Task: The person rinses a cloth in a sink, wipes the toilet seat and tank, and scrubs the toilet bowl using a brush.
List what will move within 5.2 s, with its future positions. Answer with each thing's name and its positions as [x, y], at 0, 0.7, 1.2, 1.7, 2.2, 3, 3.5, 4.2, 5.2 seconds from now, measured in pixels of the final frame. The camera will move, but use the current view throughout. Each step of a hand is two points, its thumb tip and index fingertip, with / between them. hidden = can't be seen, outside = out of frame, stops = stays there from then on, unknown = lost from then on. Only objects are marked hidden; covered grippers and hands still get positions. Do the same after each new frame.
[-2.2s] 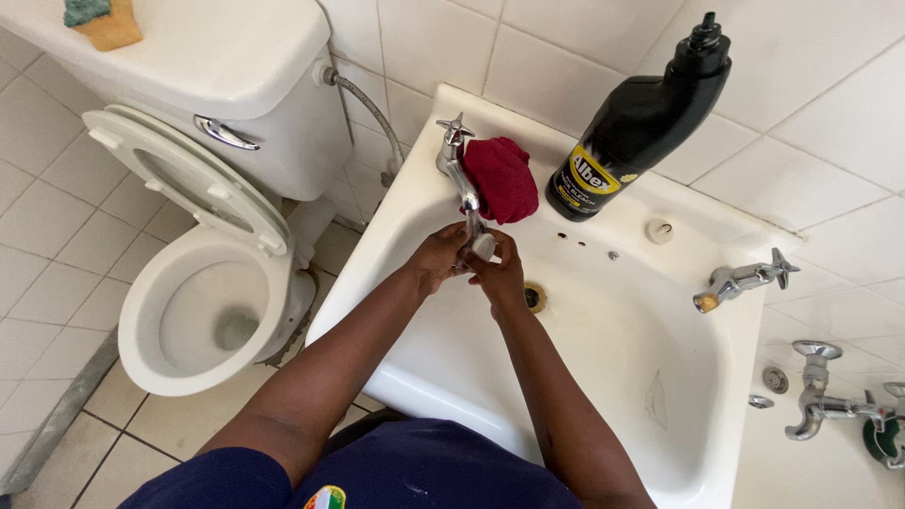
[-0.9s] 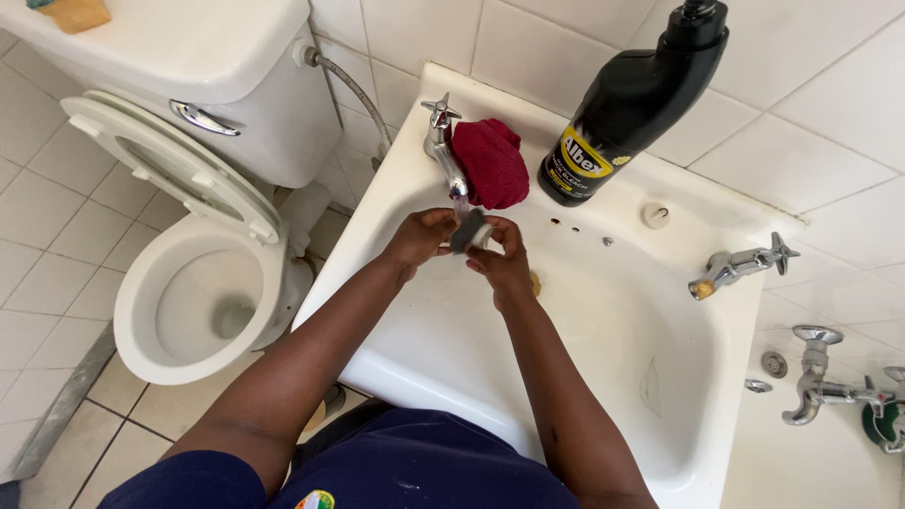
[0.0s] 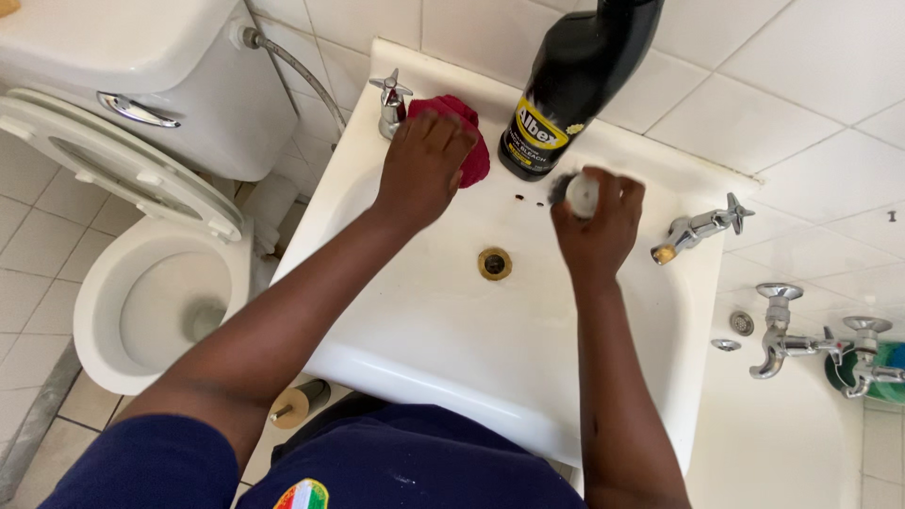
red cloth: [461, 136] [454, 249] [418, 236] [419, 251] [449, 227] [432, 238] [427, 244] [433, 264] [122, 268]
small round scrub brush: [577, 194] [577, 172] [569, 171] [569, 171] [569, 171] [569, 171] [569, 171] [569, 171] hidden
left hand: [456, 169]/[469, 138] [453, 269]/[446, 232] [428, 215]/[411, 209] [419, 203]/[419, 202] [432, 243]/[432, 225] [427, 217]/[409, 190] [411, 94]/[388, 88] [379, 119]/[409, 86] [44, 280]/[74, 254]
right hand: [561, 204]/[587, 174] [562, 197]/[587, 159] [466, 230]/[473, 214] [436, 219]/[430, 222] [473, 177]/[457, 179] [443, 196]/[427, 207] [434, 216]/[435, 210] [417, 220]/[416, 228] [76, 255]/[93, 224]

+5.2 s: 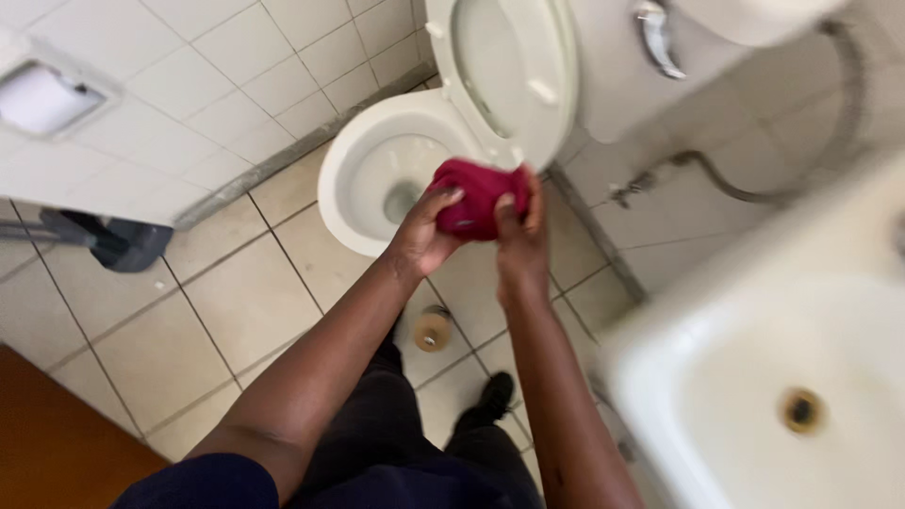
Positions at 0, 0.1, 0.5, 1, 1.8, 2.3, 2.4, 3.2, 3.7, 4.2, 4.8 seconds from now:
red cloth: [479, 198] [432, 201] [409, 158] [461, 161] [334, 203] [383, 101] [410, 94] [442, 164] [455, 126] [497, 120] outside
left hand: [457, 193]/[471, 170] [419, 194]/[423, 175] [409, 164]/[396, 144] [482, 193]/[473, 169] [341, 223]/[330, 207] [383, 102]/[372, 88] [417, 106]/[410, 88] [449, 183]/[446, 161] [449, 109]/[444, 111] [481, 123]/[483, 101] outside
right hand: [505, 193]/[523, 162] [457, 199]/[479, 183] [461, 236]/[459, 235] [483, 259]/[482, 258] [440, 252]/[437, 250] [453, 259]/[450, 258] [456, 259]/[452, 258] [471, 253]/[466, 252] [478, 252]/[472, 251] [496, 253]/[498, 246] [488, 251]/[481, 247]

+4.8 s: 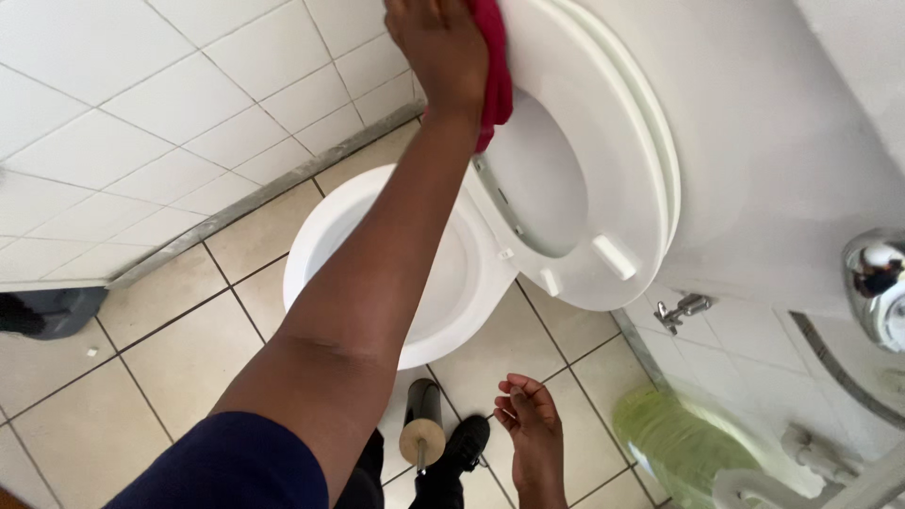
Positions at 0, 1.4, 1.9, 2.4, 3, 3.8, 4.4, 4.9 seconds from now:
red cloth: [492, 68] [817, 494] outside outside outside outside outside outside
left hand: outside [807, 456]/[830, 391] outside outside outside outside outside unknown
right hand: [518, 390]/[508, 380] outside/[831, 479] outside outside outside outside outside outside

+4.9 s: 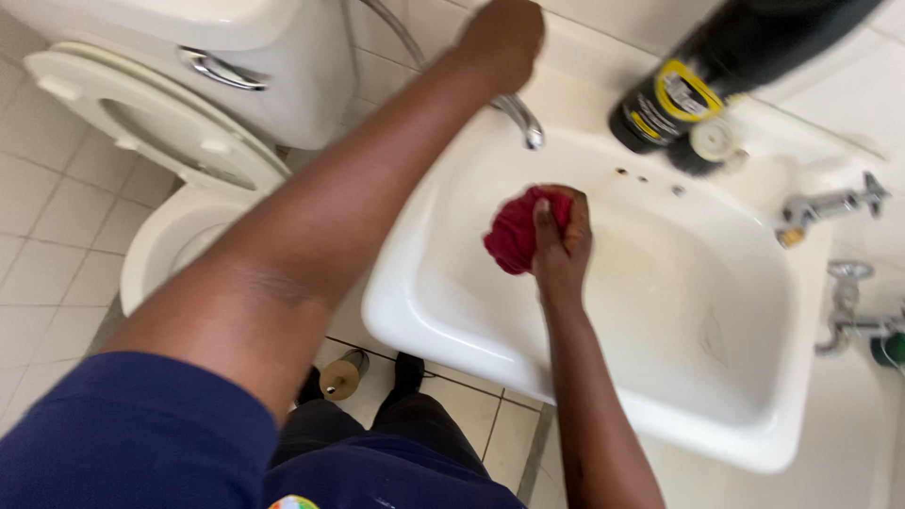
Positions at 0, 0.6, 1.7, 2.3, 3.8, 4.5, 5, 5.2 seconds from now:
red cloth: [519, 230] [275, 149] [91, 71] [115, 287] [245, 248] [74, 261] [146, 91] [173, 157]
chrome cross tap handle: [495, 40] [437, 21] hidden hidden hidden hidden hidden hidden
white toilet seat ring: [153, 124] [153, 124] [131, 98] [128, 247] [43, 232] stops
right hand: [533, 204]/[533, 193] [291, 110]/[312, 89] [233, 139]/[237, 118] [226, 279]/[225, 267] [273, 277]/[270, 276] [253, 266]/[252, 266] [292, 197]/[289, 191] [273, 194]/[272, 186]

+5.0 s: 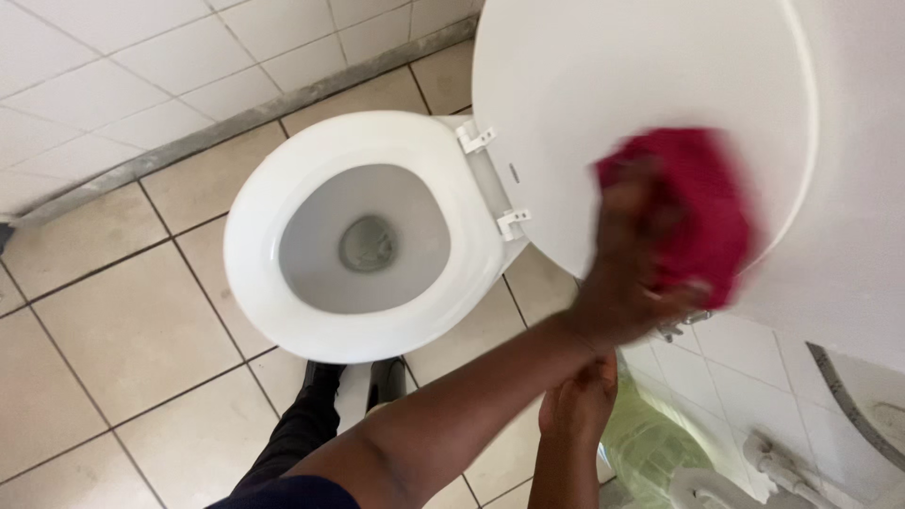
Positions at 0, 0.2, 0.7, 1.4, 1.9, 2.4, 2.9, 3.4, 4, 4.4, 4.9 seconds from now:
red cloth: [686, 209] [528, 188] [768, 112] [562, 220] [344, 282] [209, 287] [282, 212] [482, 243] [454, 264] [354, 288] [431, 127]
white toilet lid: [636, 113] [636, 113] [636, 113] [636, 113] [440, 218] [407, 239] [394, 247] stops
left hand: [679, 276]/[652, 200] [549, 187]/[509, 158] [751, 244]/[730, 147] [568, 219]/[552, 221] [322, 259]/[372, 218] [181, 280]/[202, 260] [330, 237]/[296, 199] [459, 271]/[462, 251] [475, 322]/[479, 298] [379, 339]/[366, 308] [465, 185]/[464, 139]
right hand: [587, 346]/[586, 331] [581, 335]/[585, 321] [642, 319]/[649, 300] [664, 322]/[642, 320] [551, 355]/[542, 326] [427, 365]/[434, 337] [424, 368]/[417, 359] [461, 389]/[457, 383] [479, 374]/[474, 364] [501, 363]/[508, 353] [446, 368]/[472, 324]

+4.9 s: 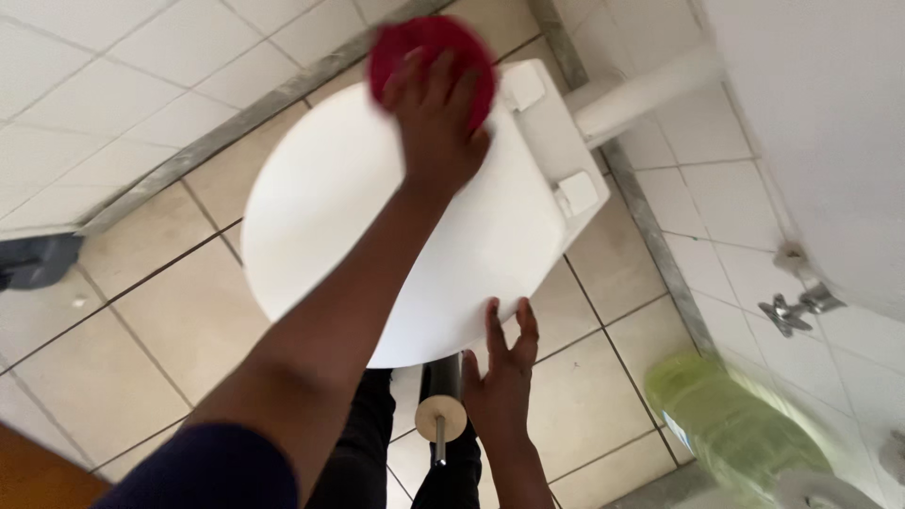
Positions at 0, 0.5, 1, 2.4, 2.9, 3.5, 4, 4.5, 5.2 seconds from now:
red cloth: [431, 68] [572, 274] outside outside outside outside outside outside outside
left hand: [477, 136]/[471, 78] [572, 271]/[587, 249] outside outside outside outside outside outside outside
right hand: [469, 348]/[495, 298] [534, 355]/[554, 323] outside outside outside outside outside outside outside

